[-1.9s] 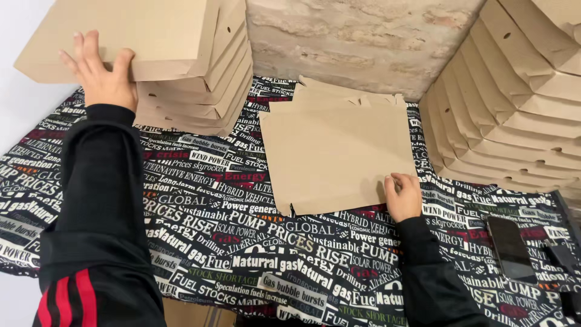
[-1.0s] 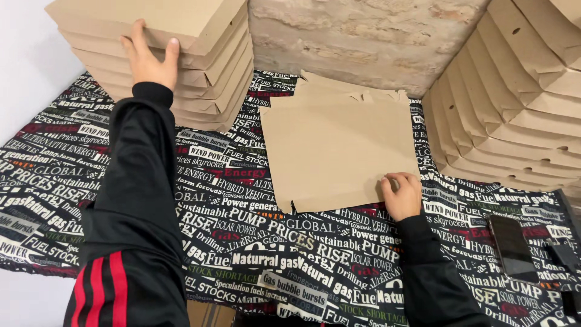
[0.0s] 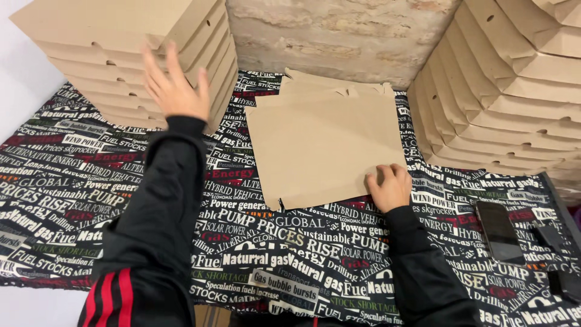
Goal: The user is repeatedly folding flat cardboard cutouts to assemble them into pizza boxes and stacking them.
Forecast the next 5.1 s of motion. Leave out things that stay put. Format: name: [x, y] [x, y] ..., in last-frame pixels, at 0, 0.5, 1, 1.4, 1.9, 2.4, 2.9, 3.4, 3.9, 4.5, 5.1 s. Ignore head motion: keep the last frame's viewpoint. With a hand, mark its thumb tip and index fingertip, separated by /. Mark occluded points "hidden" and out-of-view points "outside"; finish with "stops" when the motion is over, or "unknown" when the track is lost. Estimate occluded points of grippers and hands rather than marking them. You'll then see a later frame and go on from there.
cardboard pizza box lid cutout: [325, 151] [329, 150] [316, 147] [321, 136] [336, 123] [336, 123] [335, 119] [338, 122] [338, 126] stops
left hand: [203, 66]/[173, 42] [271, 154]/[266, 131] [252, 156]/[244, 138] [259, 145]/[256, 121] [264, 106]/[262, 102] [284, 163]/[280, 147] [287, 156]/[282, 149] [288, 164]/[279, 146] [268, 165]/[276, 163] [269, 168]/[276, 162] [274, 166]/[278, 160]
right hand: [370, 175]/[378, 170] [380, 175]/[391, 170] [390, 171]/[393, 160] [399, 166]/[399, 157] [399, 165]/[403, 158] [367, 181]/[378, 164] [373, 169]/[376, 165] [379, 166]/[376, 163] [371, 175]/[365, 162] [342, 182]/[332, 170] [338, 186]/[333, 165]

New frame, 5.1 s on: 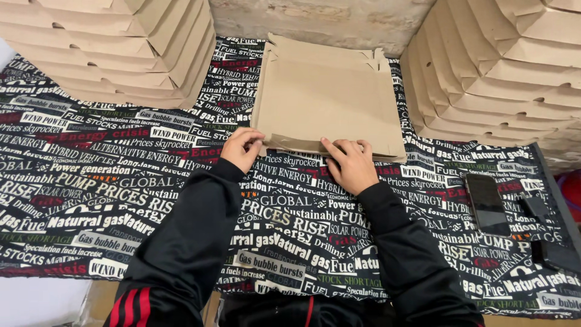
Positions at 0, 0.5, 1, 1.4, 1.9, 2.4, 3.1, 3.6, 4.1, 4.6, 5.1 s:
cardboard pizza box lid cutout: [331, 100] [331, 101] [335, 103] [333, 100] [334, 100] [337, 101] [312, 125] [312, 111] [314, 108] [310, 104] [309, 105]
left hand: [259, 143]/[264, 136] [263, 137]/[267, 135] [280, 140]/[281, 138] [261, 141]/[274, 139] [268, 143]/[266, 141] [277, 143]/[277, 143] [237, 132]/[246, 119] [290, 161]/[296, 146] [233, 131]/[235, 118] [229, 139]/[234, 126] [240, 145]/[240, 140]
right hand: [328, 162]/[322, 140] [328, 163]/[322, 142] [329, 164]/[323, 142] [329, 162]/[319, 145] [327, 164]/[320, 144] [327, 164]/[321, 144] [321, 173]/[317, 176] [327, 172]/[329, 158] [330, 166]/[329, 164] [337, 161]/[325, 153] [332, 162]/[326, 148]

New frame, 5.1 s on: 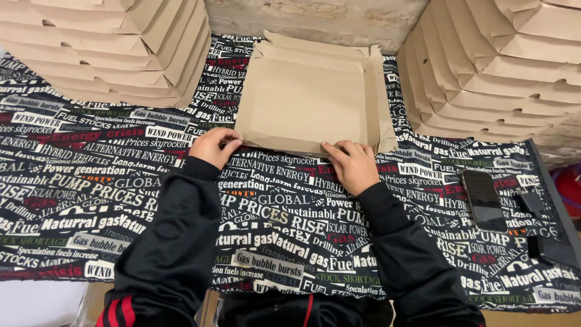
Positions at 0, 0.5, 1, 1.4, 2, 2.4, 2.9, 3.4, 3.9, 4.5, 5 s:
cardboard pizza box lid cutout: [306, 102] [313, 100] [311, 101] [286, 120] [294, 108] [309, 98] [312, 97] [313, 99] [319, 97] stops
left hand: [238, 143]/[238, 138] [248, 142]/[249, 140] [230, 130]/[235, 120] [218, 133]/[222, 128] [252, 143]/[252, 142] [238, 131]/[241, 126] [240, 142]/[240, 139] [248, 135]/[247, 133] [256, 138]/[262, 135] [235, 138]/[241, 133] [242, 144]/[241, 142]
right hand: [330, 160]/[324, 145] [329, 159]/[323, 145] [331, 159]/[328, 157] [346, 156]/[343, 156] [312, 180]/[311, 173] [354, 149]/[365, 151] [354, 143]/[361, 147] [352, 142]/[360, 146] [352, 141]/[360, 145] [352, 141]/[360, 143] [321, 162]/[322, 150]

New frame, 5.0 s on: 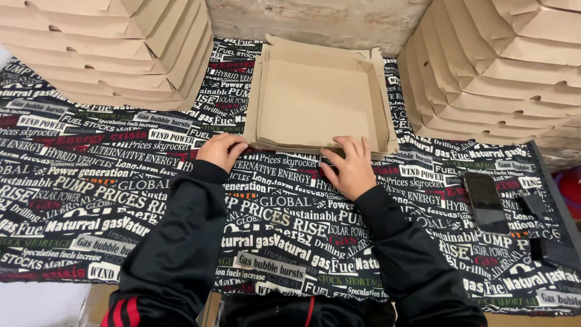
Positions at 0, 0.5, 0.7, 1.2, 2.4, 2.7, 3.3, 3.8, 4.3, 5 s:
cardboard pizza box lid cutout: [320, 100] [321, 100] [320, 100] [318, 101] [324, 105] [328, 100] [328, 102] [329, 103] stops
left hand: [243, 147]/[243, 145] [260, 145]/[258, 142] [265, 143]/[260, 145] [245, 135]/[247, 128] [271, 144]/[274, 137] [256, 143]/[256, 137] [263, 148]/[260, 131] [265, 142]/[264, 138] [271, 140]/[268, 139] [270, 140]/[263, 129]
right hand: [322, 164]/[323, 152] [322, 165]/[322, 154] [322, 165]/[321, 154] [323, 166]/[323, 150] [336, 164]/[332, 156] [361, 154]/[358, 152] [339, 157]/[332, 147] [330, 161]/[326, 145] [328, 160]/[319, 148] [331, 156]/[328, 143]

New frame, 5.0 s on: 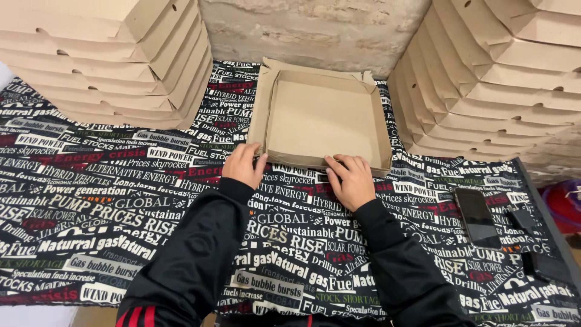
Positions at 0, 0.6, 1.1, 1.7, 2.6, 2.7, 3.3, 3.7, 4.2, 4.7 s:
cardboard pizza box lid cutout: [328, 121] [324, 121] [327, 119] [330, 118] [331, 127] [337, 124] [331, 124] [340, 123] [341, 105] [362, 88]
cardboard pizza box base cutout: hidden hidden hidden [324, 123] [325, 133] [326, 133] [325, 129] [321, 134] [321, 135] [327, 131]
left hand: [268, 157]/[261, 146] [269, 161]/[266, 146] [267, 162]/[267, 147] [272, 163]/[268, 149] [270, 161]/[265, 158] [272, 161]/[267, 160] [269, 161]/[262, 159] [272, 164]/[266, 163] [276, 166]/[267, 165] [280, 173]/[269, 168]
right hand: [327, 172]/[324, 160] [298, 161]/[289, 151] [276, 156]/[268, 145] [288, 139]/[281, 139] [283, 142]/[279, 144] [293, 133]/[288, 131] [274, 150]/[271, 152] [301, 120]/[298, 122] [318, 109]/[318, 110] [363, 95]/[367, 96]

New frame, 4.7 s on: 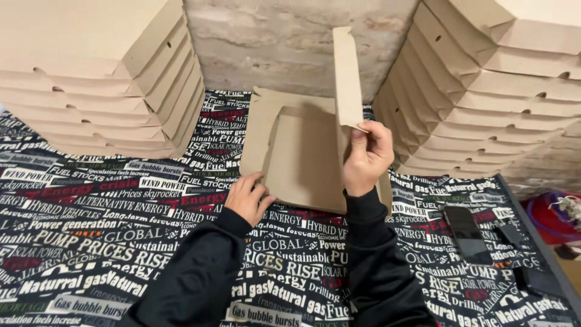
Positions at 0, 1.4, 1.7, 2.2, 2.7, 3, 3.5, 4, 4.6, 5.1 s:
cardboard pizza box lid cutout: [352, 118] [391, 137] [387, 138] [383, 141] [378, 142] [372, 144] [330, 150] [320, 154] [316, 154] [312, 153]
left hand: [276, 198]/[265, 194] [278, 199]/[265, 193] [277, 199]/[264, 194] [277, 199]/[263, 195] [276, 198]/[263, 194] [276, 199]/[265, 189] [277, 200]/[268, 178] [273, 195]/[265, 176] [261, 185]/[257, 179] [257, 181]/[251, 175]
right hand: [354, 124]/[357, 125] [490, 175]/[495, 147] [447, 168]/[460, 138] [461, 156]/[455, 136] [444, 169]/[452, 141] [438, 166]/[447, 139] [401, 182]/[397, 161] [385, 200]/[376, 178] [359, 202]/[364, 182] [356, 207]/[355, 183]

